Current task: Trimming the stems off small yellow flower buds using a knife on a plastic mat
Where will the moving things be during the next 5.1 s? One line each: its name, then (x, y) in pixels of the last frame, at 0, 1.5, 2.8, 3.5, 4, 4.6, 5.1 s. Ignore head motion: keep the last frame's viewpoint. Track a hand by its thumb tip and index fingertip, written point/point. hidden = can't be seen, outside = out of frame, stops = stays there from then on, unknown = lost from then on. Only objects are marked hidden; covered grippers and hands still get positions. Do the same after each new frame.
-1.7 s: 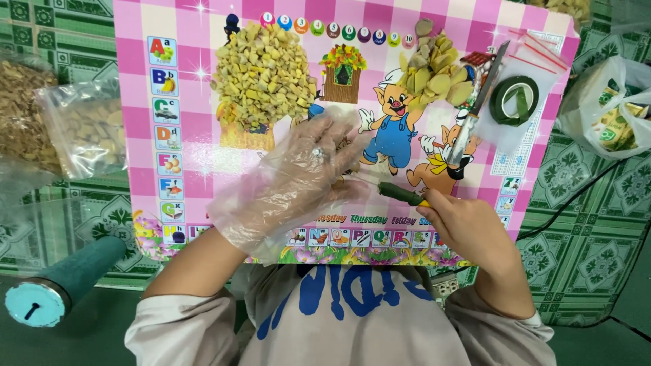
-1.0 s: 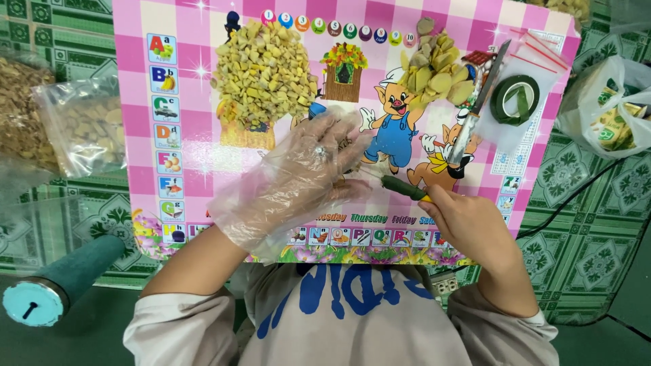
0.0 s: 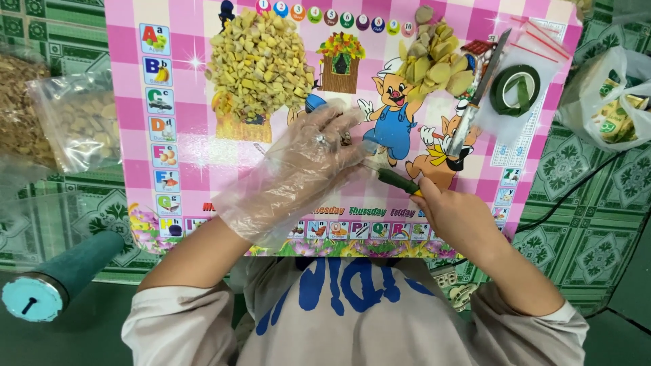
knife with yellow handle and green tape: (390, 177) (402, 175) (399, 173) (418, 180) (447, 102) (479, 89) (478, 83)
bunch of chopped yellow pieces: hidden (348, 164) (350, 163) (365, 153) (326, 124) (249, 69) (262, 61)
left hand: (357, 174)/(365, 145) (364, 182)/(373, 131) (359, 176)/(372, 130) (365, 171)/(375, 149) (347, 148)/(350, 135) (267, 56)/(249, 89) (273, 54)/(260, 42)
right hand: (417, 198)/(431, 189) (434, 192)/(453, 192) (428, 194)/(446, 182) (454, 201)/(464, 198) (463, 140)/(464, 135) (482, 123)/(463, 129) (481, 118)/(462, 122)

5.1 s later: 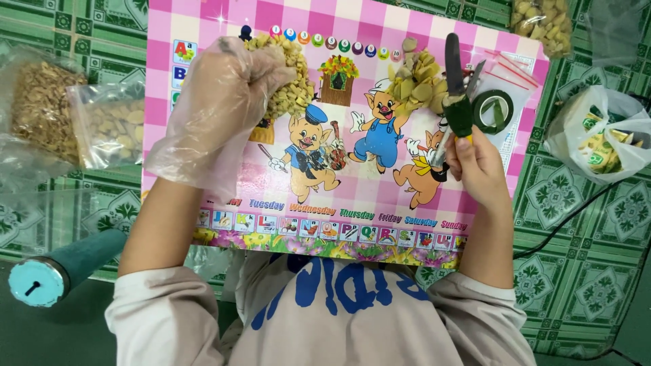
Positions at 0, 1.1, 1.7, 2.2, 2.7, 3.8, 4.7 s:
knife with yellow handle and green tape: (459, 110) (467, 107) (469, 105) (465, 107) (461, 106) (475, 102) (451, 113)
left hand: (288, 75)/(279, 65) (254, 74)/(265, 49) (251, 74)/(275, 47) (294, 58)/(300, 32) (317, 93)/(320, 71) (386, 82)/(412, 63) (355, 181)/(352, 145)
right hand: (462, 138)/(448, 144) (468, 137)/(458, 144) (471, 135)/(460, 143) (466, 137)/(458, 139) (464, 137)/(456, 136) (475, 132)/(467, 135) (457, 138)/(452, 145)

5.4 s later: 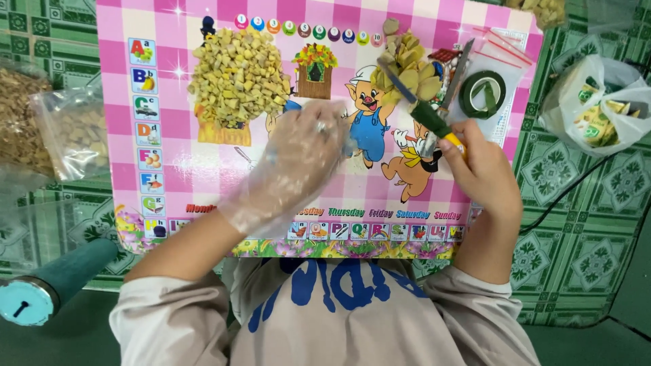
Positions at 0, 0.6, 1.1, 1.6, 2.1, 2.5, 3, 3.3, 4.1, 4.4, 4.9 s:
knife with yellow handle and green tape: (425, 115) (380, 180) (378, 181) (385, 184) (394, 184) (390, 180) (387, 181) (398, 177) (391, 181) (385, 179) (383, 180)
left hand: (351, 144)/(342, 129) (346, 174)/(324, 126) (347, 177)/(325, 129) (351, 179)/(349, 127) (350, 181)/(347, 122) (350, 180)/(346, 126) (349, 180)/(343, 141) (343, 169)/(334, 126) (348, 172)/(330, 122) stops
right hand: (441, 146)/(448, 137) (399, 206)/(404, 196) (395, 205)/(403, 196) (410, 206)/(420, 204) (421, 203)/(428, 196) (415, 200)/(421, 188) (411, 203)/(420, 199) (422, 203)/(429, 200) (416, 203)/(424, 199) (410, 201)/(419, 202) (407, 202)/(416, 202)

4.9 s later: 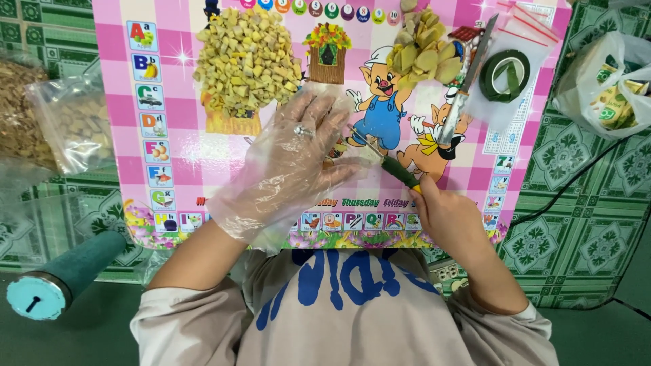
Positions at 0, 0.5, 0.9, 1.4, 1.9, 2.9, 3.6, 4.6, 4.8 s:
knife with yellow handle and green tape: (393, 167) (408, 165) (363, 141) (353, 110) (355, 112) (412, 63) (412, 67) (398, 188) (394, 187)
left hand: (359, 166)/(343, 107) (361, 165)/(359, 110) (335, 160)/(271, 81) (309, 122)/(258, 61) (347, 136)/(323, 70) (348, 125)/(354, 122) (263, 67)/(261, 67) (336, 172)/(321, 133) (343, 178)/(322, 125)
right hand: (417, 190)/(428, 190) (433, 189)/(433, 192) (387, 166)/(394, 175) (382, 135)/(387, 152) (384, 134)/(384, 151) (436, 92)/(421, 97) (435, 97)/(421, 114) (426, 210)/(430, 204) (421, 208)/(430, 206)

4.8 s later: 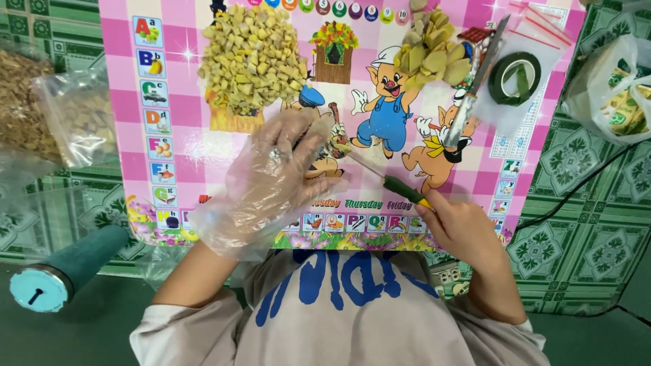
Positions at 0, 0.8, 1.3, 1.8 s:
left hand: (346, 178)/(327, 123) (349, 178)/(341, 124) (347, 180)/(326, 122) (349, 180)/(330, 125)
right hand: (422, 208)/(432, 207) (434, 207)/(443, 205) (425, 206)/(435, 207) (414, 202)/(422, 197)

